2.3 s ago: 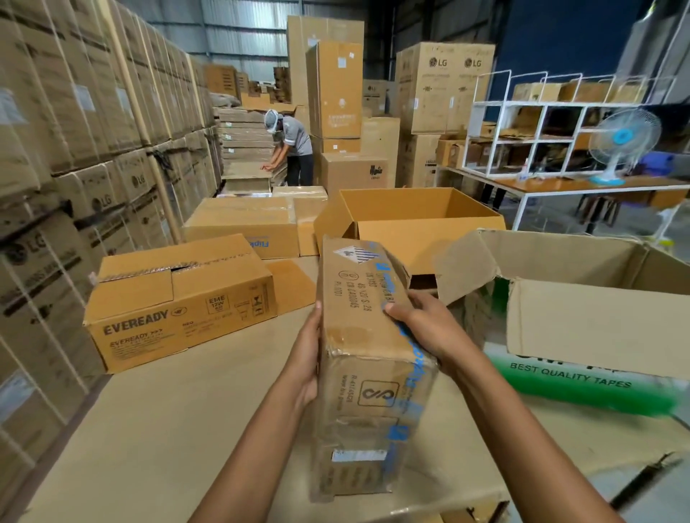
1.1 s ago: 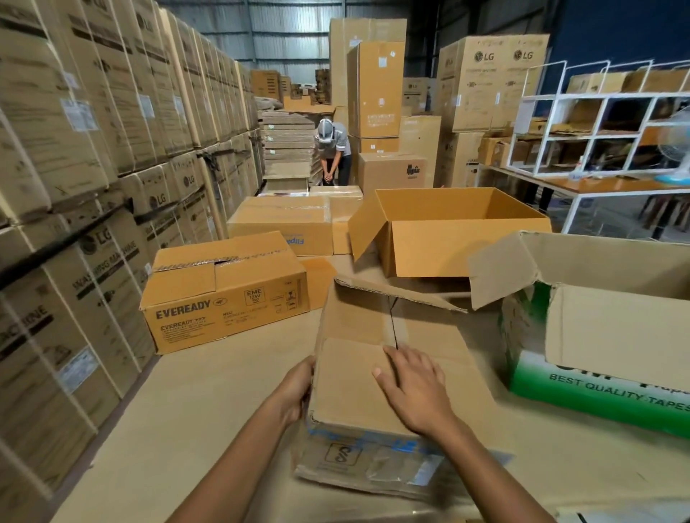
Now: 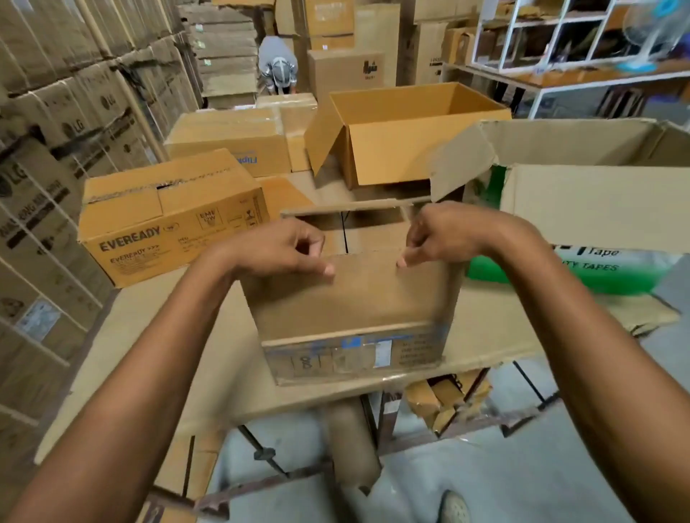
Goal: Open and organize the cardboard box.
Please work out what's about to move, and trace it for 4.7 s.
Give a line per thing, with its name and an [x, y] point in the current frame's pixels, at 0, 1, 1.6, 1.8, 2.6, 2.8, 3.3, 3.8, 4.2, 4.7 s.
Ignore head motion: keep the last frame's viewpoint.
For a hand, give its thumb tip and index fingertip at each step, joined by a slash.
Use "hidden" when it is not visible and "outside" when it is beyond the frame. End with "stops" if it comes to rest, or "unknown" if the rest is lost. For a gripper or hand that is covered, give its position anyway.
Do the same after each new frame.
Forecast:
brown cardboard box with blue-printed tape: [356, 293] [358, 300] [349, 306] [346, 280] [351, 285] [352, 287] [344, 289] [355, 289] [333, 283] [335, 284]
left hand: [346, 273]/[312, 270] [339, 335]/[335, 326] [315, 214]/[310, 211] [312, 196]/[307, 195] [348, 237]/[338, 222] [349, 246]/[352, 236] [252, 222]/[241, 217] [285, 275]/[275, 270] [254, 272]/[251, 274] [255, 277]/[252, 275]
right hand: [396, 261]/[404, 257] [369, 345]/[373, 314] [363, 207]/[365, 188] [362, 195]/[371, 179] [349, 245]/[355, 226] [353, 253]/[355, 237] [371, 211]/[368, 205] [397, 192]/[395, 185] [401, 204]/[407, 195] [399, 256]/[401, 268]

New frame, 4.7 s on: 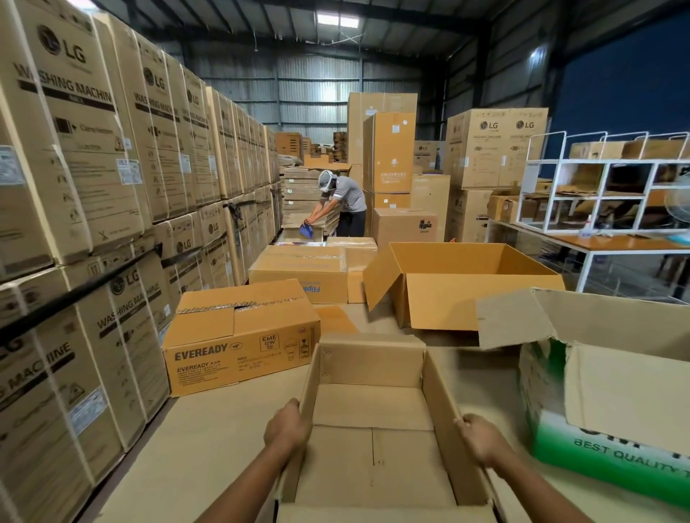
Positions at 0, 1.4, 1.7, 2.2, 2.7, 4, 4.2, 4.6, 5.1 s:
brown cardboard box with blue-printed tape: [377, 431] [305, 372] stops
left hand: [305, 415]/[302, 412] outside/[347, 476] outside unknown
right hand: [454, 419]/[455, 432] outside/[464, 498] outside unknown

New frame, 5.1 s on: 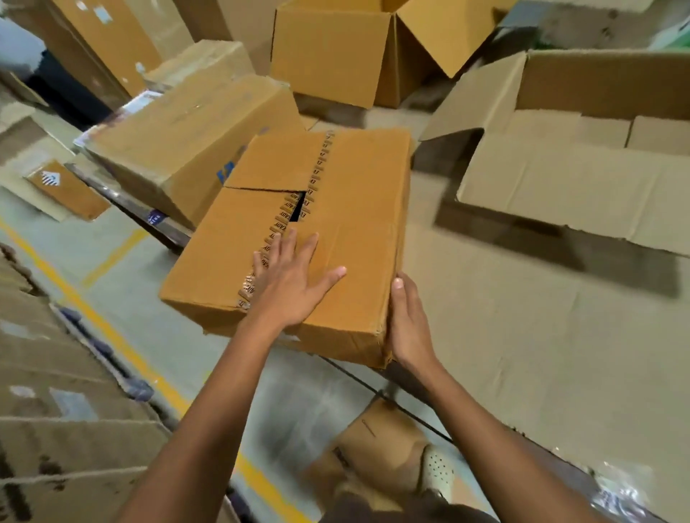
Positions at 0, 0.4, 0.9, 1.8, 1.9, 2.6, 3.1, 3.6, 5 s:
orange Eveready cardboard box: [302, 237] [304, 234] [290, 235] [294, 223] [300, 213] [283, 180] [311, 206] [327, 216] [298, 215]
left hand: [342, 265]/[314, 231] [332, 264]/[316, 231] [276, 291]/[279, 244] [242, 204]/[260, 178] [219, 181]/[245, 163] [187, 145]/[211, 164] [194, 127]/[210, 148] [206, 178]/[212, 197] [215, 197]/[184, 173]
right hand: [395, 275]/[390, 272] [401, 284]/[395, 289] [373, 324]/[357, 345] [364, 242]/[344, 248] [353, 189]/[338, 201] [145, 41]/[210, 45] [165, 67]/[204, 47] [266, 185]/[308, 162] [283, 194]/[297, 181]

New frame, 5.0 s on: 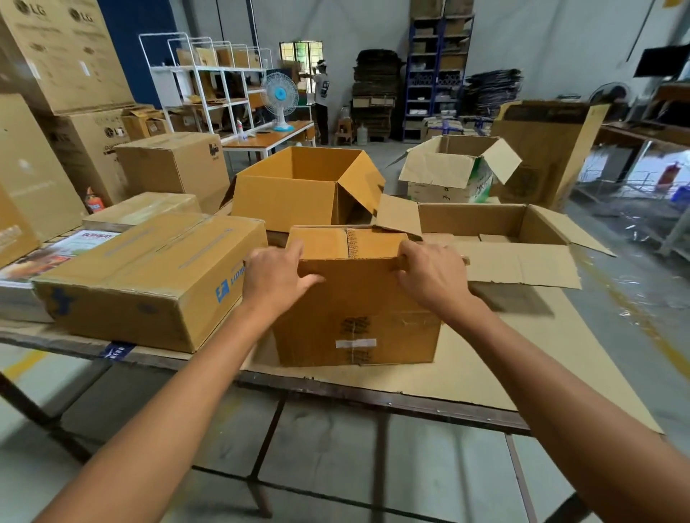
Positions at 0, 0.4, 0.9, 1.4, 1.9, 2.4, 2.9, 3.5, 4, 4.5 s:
orange Eveready cardboard box: [354, 293] [360, 288] [378, 308] [370, 299] [373, 327] [369, 330] [364, 323] [372, 333] [366, 331] [375, 321]
left hand: [326, 275]/[299, 260] [322, 351]/[335, 317] [373, 413]/[353, 361] [370, 310]/[356, 297] [373, 335]/[365, 336] [363, 306]/[360, 296] [273, 305]/[249, 300] [293, 343]/[282, 306] [284, 339]/[280, 306] [283, 331]/[278, 301]
right hand: [394, 261]/[398, 253] [399, 331]/[411, 330] [416, 399]/[422, 389] [399, 315]/[406, 310] [402, 343]/[414, 355] [402, 341]/[410, 339] [407, 344]/[411, 344] [408, 356]/[413, 350] [377, 321]/[377, 308] [521, 288]/[531, 283]

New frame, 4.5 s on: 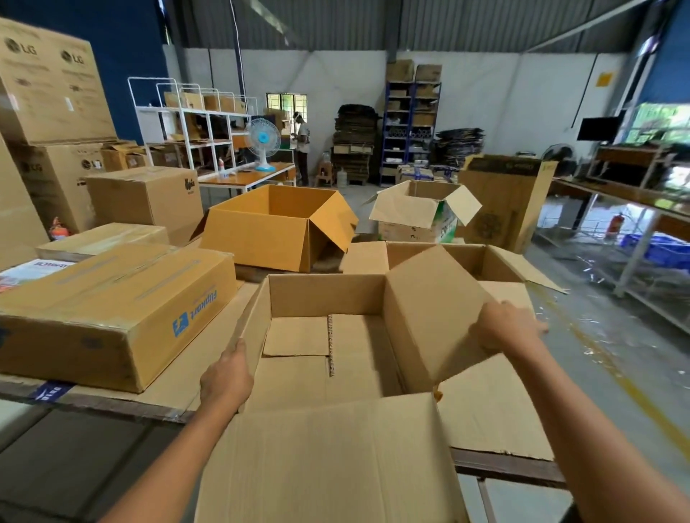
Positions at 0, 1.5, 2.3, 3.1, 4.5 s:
orange Eveready cardboard box: [334, 356] [319, 369] [320, 389] [318, 352] [318, 352]
left hand: [239, 368]/[237, 336] [255, 299]/[266, 277] [215, 441]/[213, 387] [144, 445]/[145, 387] [20, 302]/[33, 286]
right hand: [473, 322]/[483, 318] [378, 313]/[376, 288] [217, 478]/[258, 445] [146, 457]/[140, 420] [77, 318]/[100, 304]

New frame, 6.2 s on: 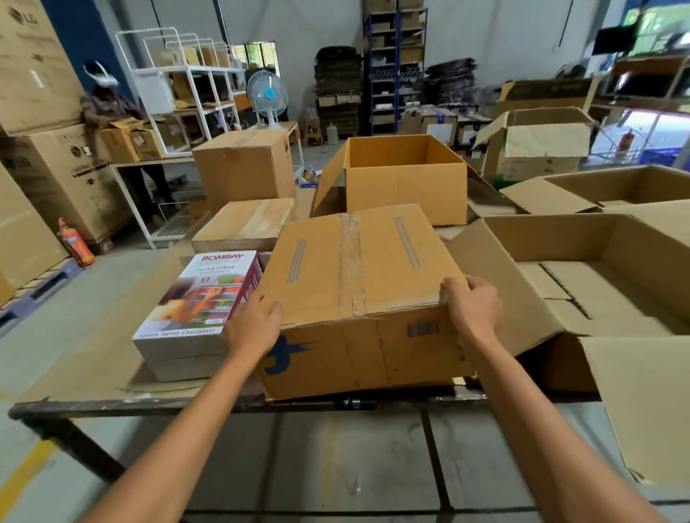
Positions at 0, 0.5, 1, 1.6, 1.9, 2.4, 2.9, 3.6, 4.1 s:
tan Flipkart cardboard box: [358, 297] [363, 291] [368, 298] [350, 280] [356, 273] [347, 265] [376, 278] [367, 306] [367, 305]
left hand: [275, 299]/[262, 292] [270, 297]/[264, 292] [328, 279]/[329, 270] [344, 204]/[347, 193] [292, 190]/[331, 203] [279, 193]/[308, 202] [278, 257]/[288, 263] [278, 286]/[286, 295] [353, 284]/[333, 263]
right hand: [452, 277]/[447, 287] [469, 282]/[443, 301] [465, 310]/[437, 326] [434, 240]/[418, 257] [402, 194]/[404, 206] [384, 178]/[368, 186] [355, 192]/[345, 187] [355, 303]/[364, 285] [378, 289]/[384, 271]

